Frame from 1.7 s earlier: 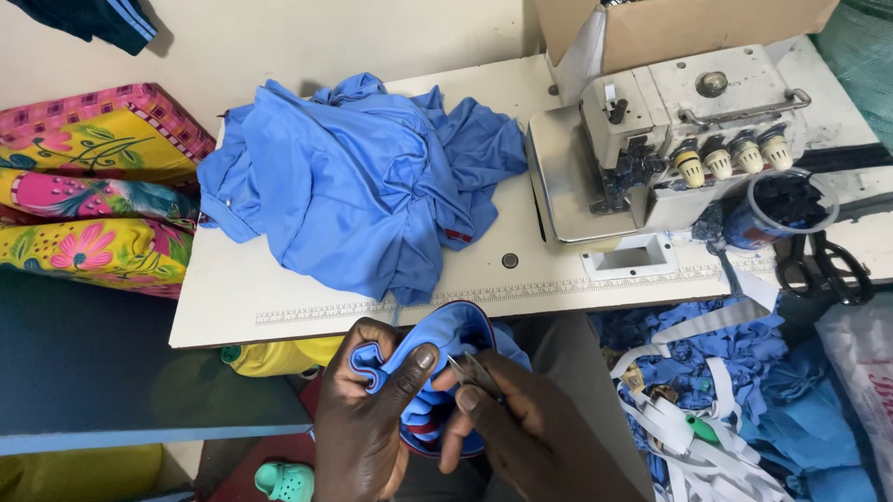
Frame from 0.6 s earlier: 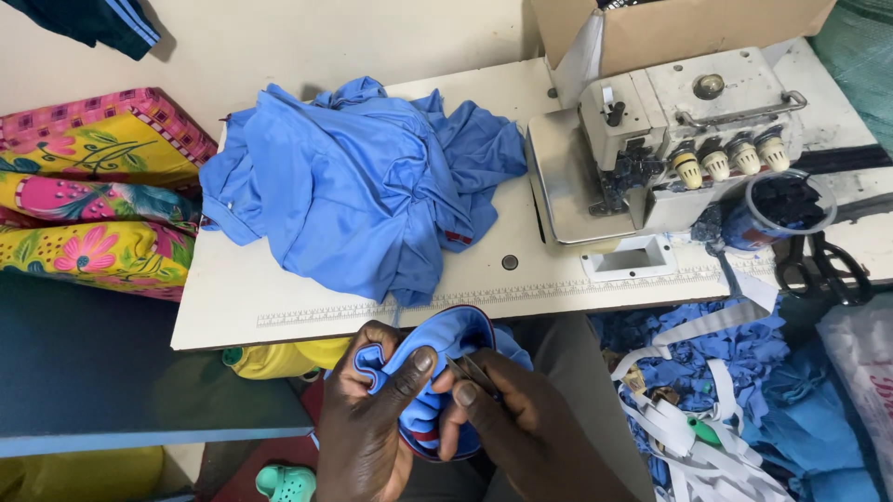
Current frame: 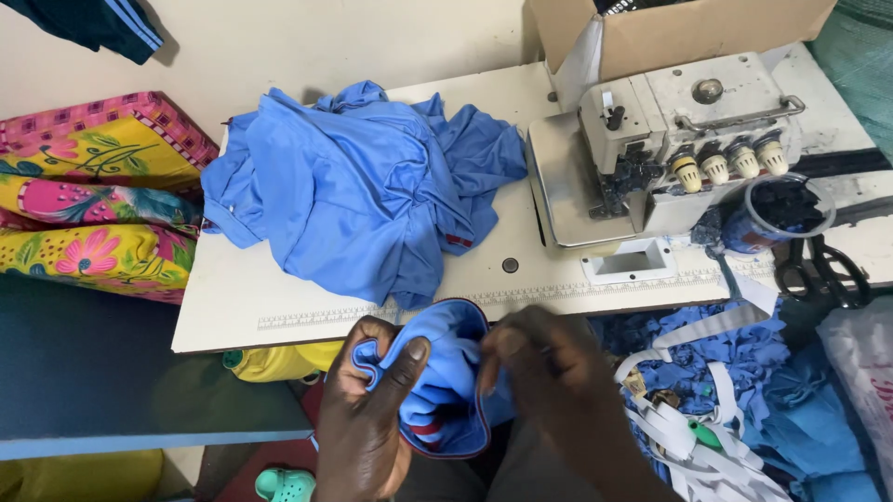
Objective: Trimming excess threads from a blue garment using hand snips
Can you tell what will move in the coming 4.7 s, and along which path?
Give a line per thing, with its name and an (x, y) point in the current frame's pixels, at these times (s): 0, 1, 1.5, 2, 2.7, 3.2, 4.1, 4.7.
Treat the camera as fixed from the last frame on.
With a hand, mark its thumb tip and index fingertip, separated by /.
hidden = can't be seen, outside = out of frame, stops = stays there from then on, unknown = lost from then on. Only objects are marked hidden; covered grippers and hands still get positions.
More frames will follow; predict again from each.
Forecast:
blue garment with red trim: (441, 379) (441, 372) (428, 376) (432, 378) (447, 356) (469, 328) (458, 345) (452, 354)
metal thread snips: (537, 356) (517, 354) (471, 369) (473, 369) (485, 333) (535, 302) (531, 331) (487, 355)
left hand: (420, 343)/(382, 368) (431, 341)/(386, 362) (419, 344)/(378, 369) (422, 346)/(379, 368) (447, 318)/(412, 338) (453, 282)/(415, 310) (441, 303)/(404, 325) (439, 316)/(416, 337)
right hand: (501, 332)/(486, 353) (496, 364)/(474, 341) (457, 388)/(431, 362) (459, 386)/(429, 368) (472, 339)/(466, 364) (504, 293)/(504, 295) (504, 322)/(481, 317) (466, 358)/(430, 347)

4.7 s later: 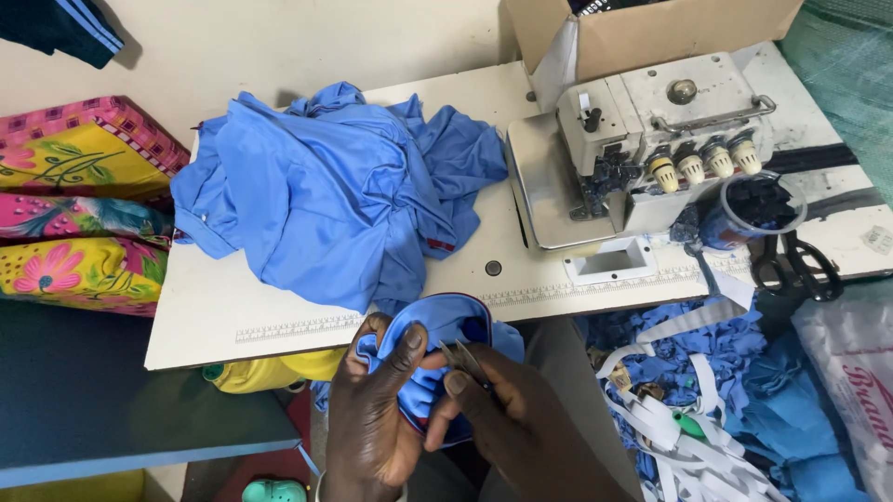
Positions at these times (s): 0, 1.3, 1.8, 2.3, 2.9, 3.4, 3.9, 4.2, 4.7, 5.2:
blue garment with red trim: (435, 368) (434, 367) (442, 371) (446, 371) (461, 405) (446, 383) (433, 382) stops
metal thread snips: (470, 368) (473, 345) (479, 356) (625, 297) (519, 313) (545, 315) (473, 374) stops
left hand: (421, 329)/(397, 351) (430, 338)/(396, 351) (440, 337)/(417, 357) (414, 340)/(378, 360) (460, 381)/(447, 349) (425, 338)/(432, 344) (414, 347)/(402, 334) (417, 347)/(409, 334) (414, 345)/(409, 331) (425, 343)/(436, 339)
right hand: (449, 373)/(412, 361) (462, 348)/(443, 386) (508, 329)/(470, 397) (615, 282)/(578, 345) (479, 318)/(510, 354) (542, 323)/(508, 320) (452, 383)/(425, 385) (453, 387)/(426, 384) (455, 388)/(430, 385) (454, 380)/(425, 370)

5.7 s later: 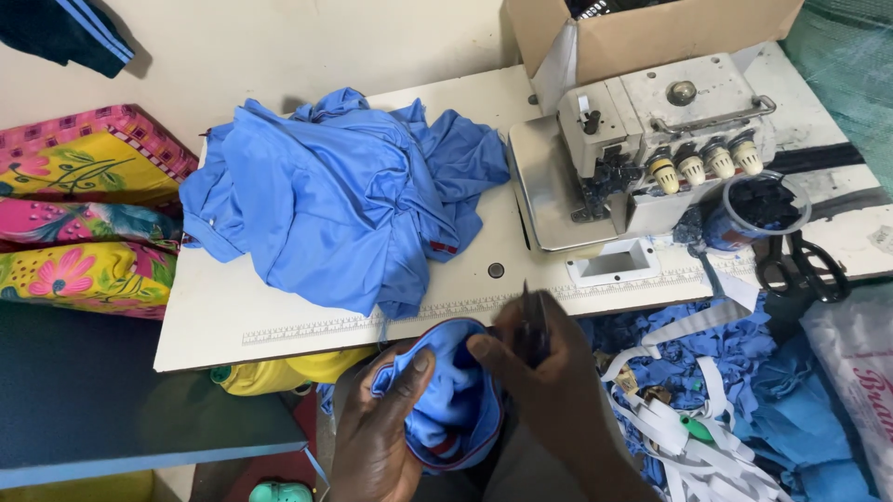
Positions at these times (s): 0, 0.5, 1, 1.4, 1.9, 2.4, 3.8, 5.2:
blue garment with red trim: (449, 393) (453, 398) (441, 393) (422, 395) (423, 403) (422, 407) (427, 399) (424, 393)
metal thread snips: (533, 318) (505, 318) (527, 310) (459, 386) (460, 393) (459, 394) (464, 386) (459, 380)
left hand: (420, 363)/(401, 345) (429, 358)/(414, 333) (409, 351)/(400, 336) (409, 352)/(399, 363) (409, 359)/(403, 371) (404, 363)/(402, 373) (413, 354)/(409, 359) (411, 348)/(408, 362)
right hand: (475, 341)/(503, 338) (478, 331)/(468, 340) (516, 319)/(489, 327) (446, 402)/(418, 402) (445, 412)/(413, 405) (443, 408)/(410, 408) (453, 399)/(428, 408) (446, 392)/(415, 394)

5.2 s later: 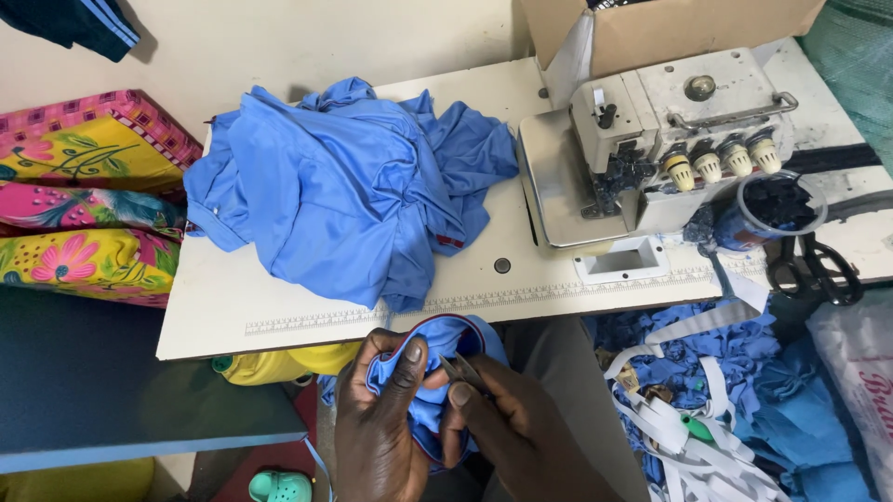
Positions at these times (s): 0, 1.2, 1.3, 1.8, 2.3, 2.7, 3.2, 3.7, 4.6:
blue garment with red trim: (430, 388) (451, 398) (453, 399) (445, 398) (424, 393) (423, 392) (423, 393) (433, 394) (417, 391)
metal thread snips: (466, 375) (503, 325) (501, 325) (539, 331) (458, 386) (459, 384) (460, 381) (469, 363) (460, 375)
left hand: (418, 342)/(413, 356) (432, 345)/(426, 366) (442, 357)/(436, 353) (416, 359)/(392, 343) (409, 350)/(402, 337) (412, 352)/(422, 343) (408, 353)/(393, 332) (425, 357)/(408, 343) (388, 349)/(381, 327)
right hand: (454, 387)/(421, 389) (473, 332)/(457, 338) (472, 331)/(476, 361) (528, 317)/(497, 320) (446, 398)/(416, 398) (447, 401)/(409, 385) (449, 393)/(413, 388) (454, 377)/(435, 404) (449, 392)/(414, 385)

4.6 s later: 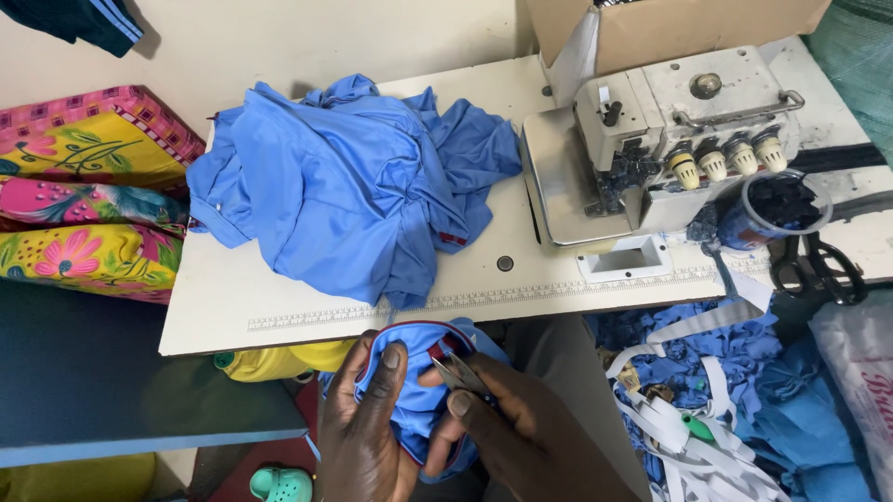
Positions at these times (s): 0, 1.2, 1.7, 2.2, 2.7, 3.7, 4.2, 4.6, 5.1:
blue garment with red trim: (419, 390) (424, 392) (434, 390) (429, 389) (437, 388) (450, 401) (435, 394) (423, 392) (424, 393)
metal thread snips: (462, 375) (466, 374) (473, 366) (463, 364) (469, 364) (499, 329) (509, 349) (460, 384) (463, 383)
left hand: (390, 349)/(383, 326) (401, 347)/(379, 329) (418, 355)/(400, 332) (402, 351)/(395, 326) (414, 351)/(399, 328) (436, 373)/(403, 324) (419, 352)/(387, 307) (415, 360)/(399, 333) (418, 359)/(402, 336)
right hand: (451, 392)/(415, 385) (453, 385)/(419, 385) (459, 379)/(445, 406) (459, 375)/(439, 406) (461, 374)/(443, 405) (468, 336)/(442, 326) (506, 360)/(474, 361) (448, 398)/(411, 390) (451, 395)/(410, 390)

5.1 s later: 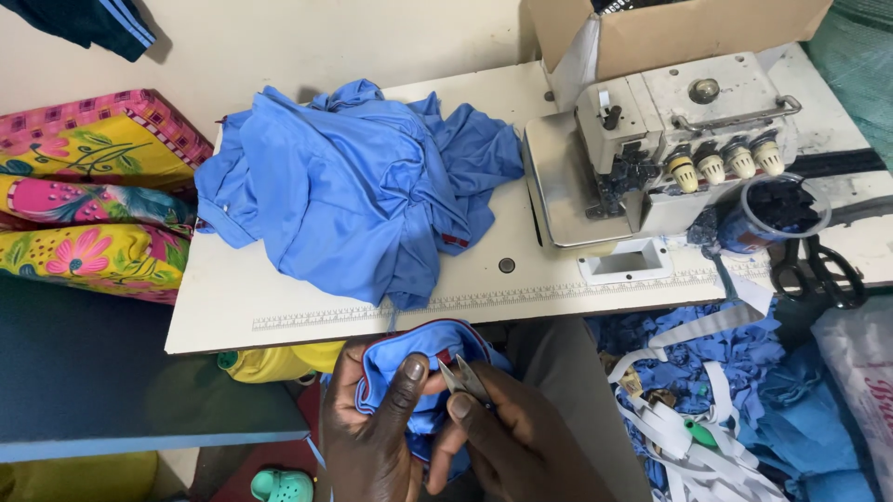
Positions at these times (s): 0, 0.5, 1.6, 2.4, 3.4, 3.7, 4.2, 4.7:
blue garment with red trim: (426, 390) (434, 390) (416, 383) (421, 378) (435, 383) (439, 386) (464, 404) (442, 382)
metal thread snips: (465, 381) (471, 379) (469, 366) (472, 365) (472, 348) (509, 335) (509, 331) (523, 340)
left hand: (421, 357)/(405, 334) (426, 355)/(410, 335) (391, 349)/(378, 317) (400, 351)/(387, 328) (422, 354)/(416, 353) (412, 344)/(382, 308) (458, 373)/(456, 351) (419, 347)/(406, 333)
right hand: (452, 391)/(412, 387) (458, 388)/(425, 397) (457, 373)/(431, 378) (457, 377)/(424, 374) (462, 361)/(459, 398) (471, 350)/(460, 324) (483, 337)/(481, 358) (514, 355)/(495, 343)

